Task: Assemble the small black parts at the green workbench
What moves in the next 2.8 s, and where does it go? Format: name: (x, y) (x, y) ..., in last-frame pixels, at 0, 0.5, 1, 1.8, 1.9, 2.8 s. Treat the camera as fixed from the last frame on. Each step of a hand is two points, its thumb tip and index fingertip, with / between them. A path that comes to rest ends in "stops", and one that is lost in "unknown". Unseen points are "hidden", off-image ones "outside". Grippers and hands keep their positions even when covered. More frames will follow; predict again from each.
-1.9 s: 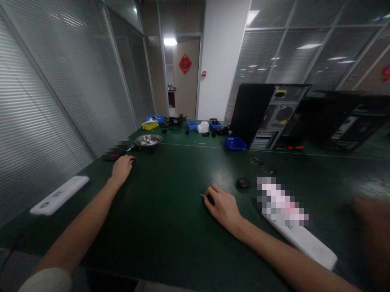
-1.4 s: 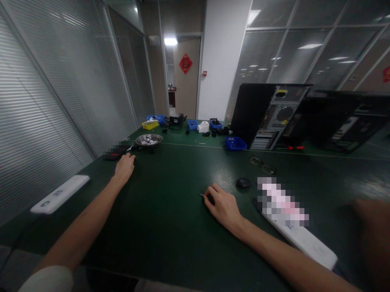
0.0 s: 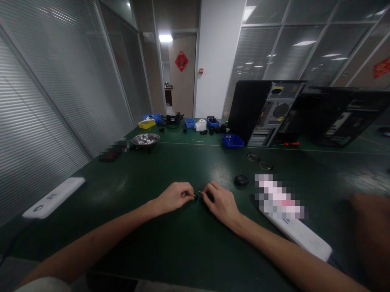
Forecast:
small black plastic part: (191, 195) (191, 193) (193, 196) (186, 198) (186, 198) (156, 164)
left hand: (195, 200)/(195, 199) (192, 196)/(196, 193) (193, 198)/(199, 196) (193, 200)/(203, 192) (193, 200)/(203, 193) (157, 167)/(160, 164)

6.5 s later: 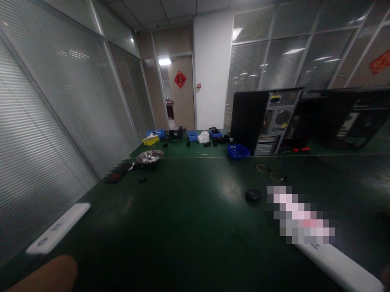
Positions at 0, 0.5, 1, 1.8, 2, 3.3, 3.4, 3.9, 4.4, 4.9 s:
small black plastic part: (143, 180) (143, 180) (159, 188) (195, 208) (200, 214) (196, 223) (196, 223) (203, 222) (150, 180) (137, 179)

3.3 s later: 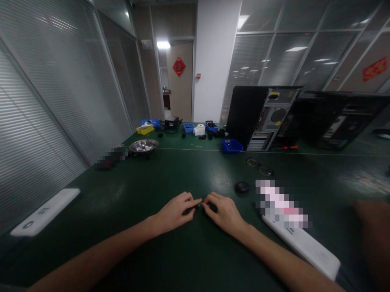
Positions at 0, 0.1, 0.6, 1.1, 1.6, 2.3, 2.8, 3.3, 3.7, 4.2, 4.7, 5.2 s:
small black plastic part: (188, 210) (188, 211) (195, 210) (144, 170) (130, 168) (132, 169) (190, 204) (193, 208) (192, 207) (192, 209) (193, 212) (193, 207)
small black-handled screwdriver: (211, 207) (211, 207) (215, 199) (215, 200) (216, 200) (216, 203) (214, 209) (213, 211) (213, 212) (213, 213) (212, 213) (215, 206)
left hand: (195, 212)/(205, 200) (195, 212)/(206, 200) (200, 214)/(206, 209) (147, 171)/(149, 169) (129, 170)/(134, 167) (137, 170)/(138, 170) (194, 209)/(197, 206) (197, 212)/(200, 210) (196, 211)/(198, 208) (196, 211)/(200, 211) (196, 214)/(202, 212) (198, 211)/(208, 203)
right hand: (206, 205)/(206, 207) (206, 205)/(206, 206) (211, 198)/(211, 200) (211, 198)/(212, 201) (212, 198)/(212, 201) (211, 201)/(211, 203) (208, 207)/(207, 211) (207, 209)/(207, 214) (207, 210)/(207, 215) (206, 211)/(206, 215) (204, 213)/(204, 216) (209, 203)/(208, 207)

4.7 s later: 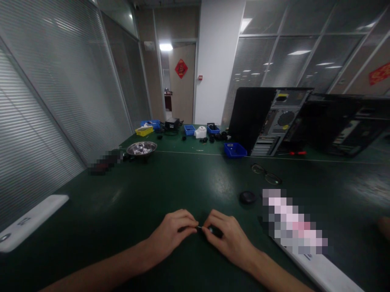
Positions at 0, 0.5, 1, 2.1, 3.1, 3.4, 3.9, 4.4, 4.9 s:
small black plastic part: (192, 229) (192, 223) (189, 221) (122, 171) stops
small black-handled screwdriver: (214, 230) (218, 222) (222, 217) (222, 214) (221, 215) stops
left hand: (196, 232)/(202, 229) (198, 227)/(210, 219) (192, 224)/(204, 212) (124, 174)/(125, 171) (122, 175)/(124, 173) (123, 174)/(126, 172) (127, 172)/(123, 174) (125, 171)/(124, 171) (126, 173)/(124, 174)
right hand: (205, 230)/(205, 234) (210, 218)/(209, 222) (218, 214)/(218, 219) (217, 213)/(217, 216) (216, 214)/(216, 216) stops

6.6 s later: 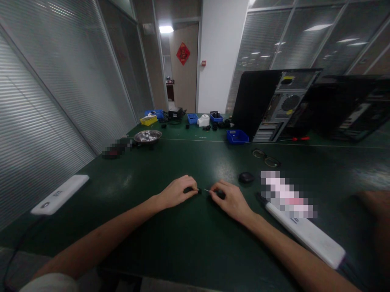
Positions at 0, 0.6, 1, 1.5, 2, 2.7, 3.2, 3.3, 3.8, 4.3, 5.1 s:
small black plastic part: (194, 191) (196, 193) (195, 195) (198, 193) (201, 192) (136, 158) (137, 159) (138, 158) (140, 158) (156, 168) (197, 191)
left hand: (198, 194)/(198, 195) (199, 197)/(205, 194) (199, 196)/(207, 194) (198, 196)/(209, 186) (205, 196)/(212, 193) (139, 160)/(140, 157) (139, 159)/(141, 157) (138, 159)/(141, 158) (139, 160)/(141, 159) (145, 160)/(147, 159) (201, 195)/(204, 191)
right hand: (212, 193)/(211, 195) (208, 195)/(207, 198) (207, 195)/(207, 197) (213, 191)/(214, 192) (216, 187)/(217, 189) (217, 186)/(218, 189) (217, 187)/(218, 190) (217, 187)/(218, 190) (217, 187)/(217, 190) (216, 188)/(217, 190) (211, 193)/(212, 196)

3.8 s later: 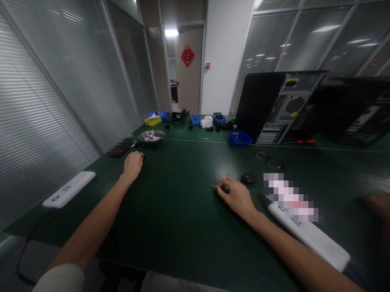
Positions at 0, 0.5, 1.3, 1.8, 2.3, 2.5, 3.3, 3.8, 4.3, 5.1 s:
small black plastic part: (144, 157) (160, 167) (199, 190) (198, 191) (199, 192) (200, 192) (197, 189) (173, 165) (135, 156) (131, 157)
small black-handled screwdriver: (224, 188) (223, 188) (218, 194) (218, 194) (217, 195) (216, 195) (223, 189) stops
left hand: (143, 158)/(145, 158) (149, 159)/(150, 158) (203, 194)/(206, 190) (202, 193)/(207, 190) (201, 193)/(208, 191) (202, 194)/(208, 191) (200, 194)/(208, 186) (172, 168)/(176, 164) (135, 157)/(136, 155) (133, 158)/(131, 155)
right hand: (219, 187)/(219, 190) (218, 187)/(219, 190) (213, 193)/(214, 195) (213, 193)/(213, 196) (210, 194)/(211, 196) (209, 194)/(210, 195) (218, 189)/(220, 191) stops

